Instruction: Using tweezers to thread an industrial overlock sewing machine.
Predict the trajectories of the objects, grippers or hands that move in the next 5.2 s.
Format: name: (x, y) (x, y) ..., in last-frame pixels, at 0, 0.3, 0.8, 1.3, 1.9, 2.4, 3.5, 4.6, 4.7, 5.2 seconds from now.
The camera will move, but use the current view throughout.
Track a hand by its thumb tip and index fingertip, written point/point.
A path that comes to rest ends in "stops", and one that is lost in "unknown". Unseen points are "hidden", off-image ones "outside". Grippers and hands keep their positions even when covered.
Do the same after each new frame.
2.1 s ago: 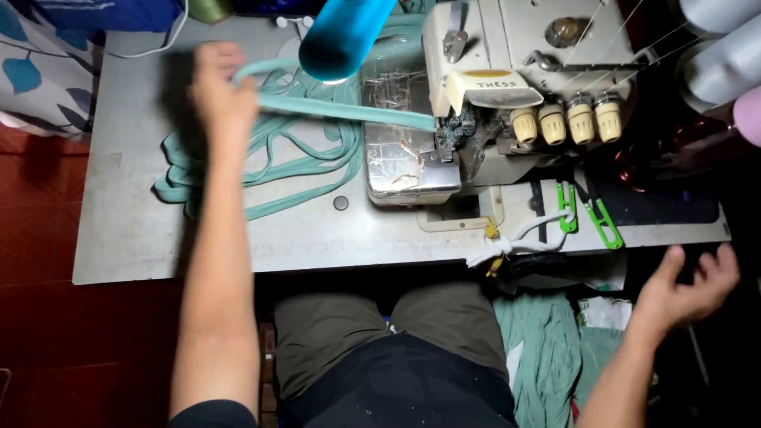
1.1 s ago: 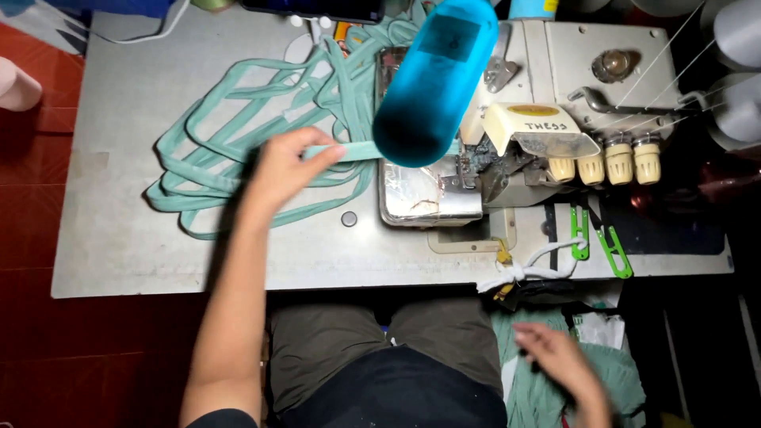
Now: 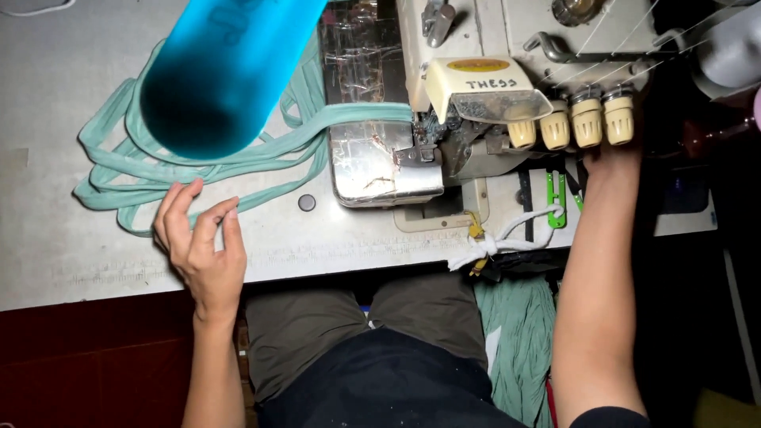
green thread snips: (575, 190) (575, 190) hidden hidden hidden hidden hidden (584, 199) (589, 204) (539, 244)
white sewing thread: hidden hidden hidden hidden hidden (555, 198) (533, 109) (502, 183) (490, 177) (506, 237)
left hand: (227, 205)/(235, 203) (223, 208)/(230, 204) (228, 213)/(232, 211) (214, 219)/(221, 215) (341, 237)/(354, 227) (548, 189)/(548, 171) (444, 141)/(441, 152) (499, 254)/(494, 267) (497, 246)/(518, 236) (493, 232)/(497, 173)
right hand: (641, 136)/(631, 116) (640, 131)/(636, 115) (594, 131)/(591, 138) (545, 110)/(552, 106) (580, 156)/(584, 168) (558, 208)/(562, 216) (587, 124)/(541, 126) (593, 211)/(595, 205) (585, 210)/(597, 201) (516, 254)/(529, 227)

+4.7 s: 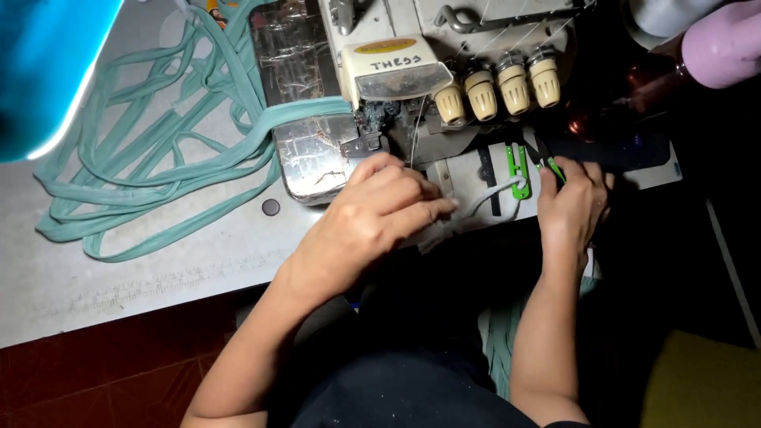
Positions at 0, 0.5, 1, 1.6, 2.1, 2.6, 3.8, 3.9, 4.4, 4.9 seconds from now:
green thread snips: (551, 164) (496, 206) (482, 210) (481, 214) (495, 220) (485, 214) (616, 143) stops
green thread snips with white cord: (518, 170) (518, 170) (518, 170) (518, 170) (518, 170) (518, 170) (518, 170) (519, 153) (506, 192) (447, 193)
white sewing thread: (416, 140) (435, 194) (436, 197) (458, 208) (462, 205) (454, 203) (415, 131) (422, 116) (419, 127) (421, 126)
left hand: (435, 206)/(452, 194) (421, 191)/(417, 133) (423, 192)/(415, 142) (457, 210)/(449, 151) (455, 205)/(444, 149) (447, 201)/(438, 145) (408, 179)/(396, 145) (430, 176)/(415, 143) (435, 167)/(411, 125) (442, 174)/(420, 126)
right hand: (547, 170)/(557, 160) (473, 219)/(485, 192) (462, 202)/(460, 215) (452, 213)/(463, 222) (469, 214)/(481, 228) (462, 205)/(470, 227) (585, 153)/(581, 152) (516, 154)/(531, 146) (514, 190)/(519, 160) (437, 184)/(446, 180)

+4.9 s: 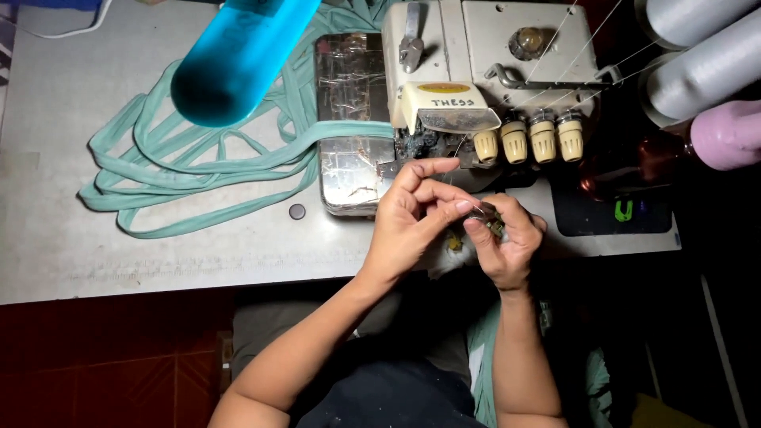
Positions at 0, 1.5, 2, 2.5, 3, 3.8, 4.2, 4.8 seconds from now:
green thread snips with white cord: (490, 219) (535, 183) (523, 196) (517, 234) (517, 234) (517, 234) (517, 234) hidden
long metal tweezers: hidden hidden hidden hidden (574, 221) (542, 264) (518, 252) (546, 250)
white sewing thread: (460, 160) (444, 171) (441, 175) (440, 171) (439, 170) (467, 176) (470, 180) (494, 172)
left hand: (473, 205)/(458, 161) (428, 207)/(411, 175) (421, 207)/(403, 176) (417, 201)/(401, 171) (414, 197)/(401, 173) (445, 202)/(443, 184) (450, 205)/(450, 177) (411, 227)/(404, 179)
right hand: (465, 215)/(471, 213) (517, 178)/(518, 186) (515, 180)/(515, 180) (546, 168)/(550, 172) (610, 216)/(611, 226) (513, 258)/(536, 255) (491, 238)/(506, 239) (524, 219)/(531, 232)

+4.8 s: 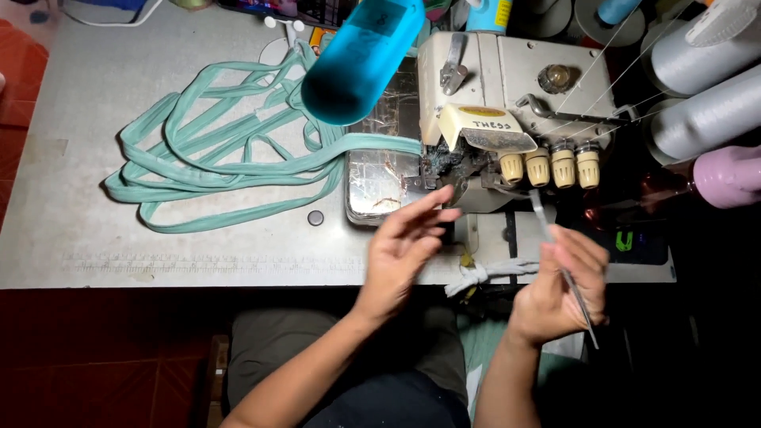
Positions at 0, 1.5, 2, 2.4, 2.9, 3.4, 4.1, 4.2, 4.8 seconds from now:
long metal tweezers: (565, 270) (529, 230) (547, 242) (524, 225) (530, 224) (526, 221) (531, 227) (527, 225) (495, 257)
white sewing thread: (518, 193) (498, 163) hidden hidden hidden hidden hidden hidden (458, 184)
left hand: (443, 237)/(437, 192) (294, 235)/(300, 229) (289, 234)/(293, 227) (285, 234)/(288, 227) (288, 234)/(292, 227) (290, 233)/(294, 226) (291, 233)/(295, 226) (291, 233)/(295, 226) (404, 220)/(391, 189)
right hand: (545, 239)/(551, 252) (503, 197)/(512, 208) (528, 210)/(533, 220) (493, 200)/(507, 210) (500, 196)/(513, 206) (497, 194)/(510, 201) (506, 199)/(520, 205) (501, 196)/(514, 202) (464, 229)/(477, 241)

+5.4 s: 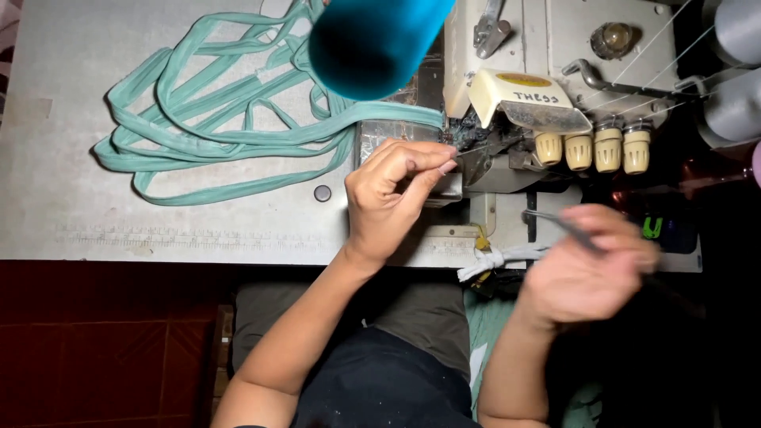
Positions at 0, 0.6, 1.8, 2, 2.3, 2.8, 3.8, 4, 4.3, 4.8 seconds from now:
long metal tweezers: (585, 240) hidden hidden (678, 249) (533, 261) (520, 228) (578, 239) (621, 249) (589, 268) (558, 238)
blue lamp head: (380, 36) (380, 36) (380, 36) (380, 36) (380, 36) (380, 36) (430, 25) (514, 74) (550, 116) (558, 107)
white sewing thread: (473, 150) (469, 157) (453, 158) (448, 162) (444, 165) (444, 165) (501, 158) (543, 172) hidden hidden
left hand: (447, 163)/(444, 167) (443, 166)/(438, 169) (424, 167)/(411, 150) (418, 171)/(409, 156) (413, 172)/(400, 158) (416, 170)/(405, 156) (194, 373)/(103, 125) unknown
right hand: (632, 258)/(604, 249) (680, 116)/(659, 94) (685, 137)/(649, 110) outside/(720, 223) (498, 241)/(510, 254) (476, 209)/(505, 219) (552, 219)/(577, 231) (607, 238)/(632, 252) (557, 212)/(557, 236) (533, 188)/(543, 208)

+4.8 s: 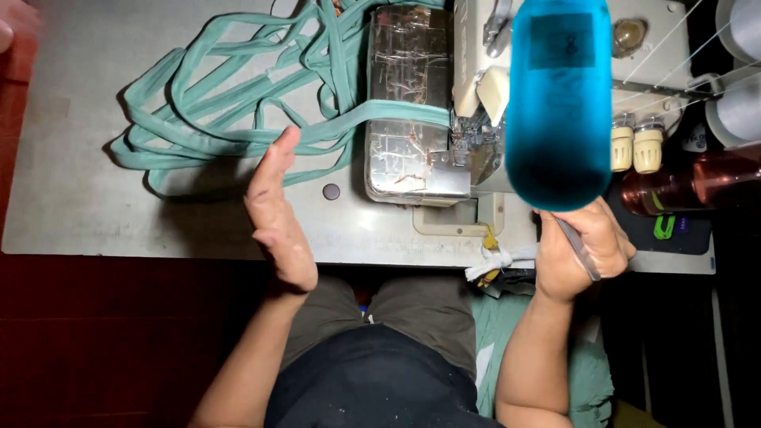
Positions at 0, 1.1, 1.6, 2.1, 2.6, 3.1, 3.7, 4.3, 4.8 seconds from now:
long metal tweezers: (567, 231) (553, 212) (553, 201) (554, 201) (562, 201) (561, 206) (559, 206) (523, 241) (527, 223)
white sewing thread: hidden (512, 131) (511, 126) (511, 127) (513, 128) (512, 130) (511, 130) (478, 147) (464, 137)
left hand: (261, 236)/(274, 148) (261, 239)/(280, 172) (261, 234)/(282, 171) (260, 235)/(284, 170) (261, 232)/(282, 169) (265, 230)/(282, 171) (264, 232)/(279, 167) (468, 183)/(460, 148) (442, 145)/(430, 129)
right hand: (542, 182)/(553, 201) (530, 178)/(542, 192) (531, 174)/(542, 177) (531, 173)/(543, 186) (533, 174)/(542, 188) (539, 185)/(558, 197) (536, 171)/(545, 185) (492, 222)/(514, 235) (501, 204)/(524, 217)

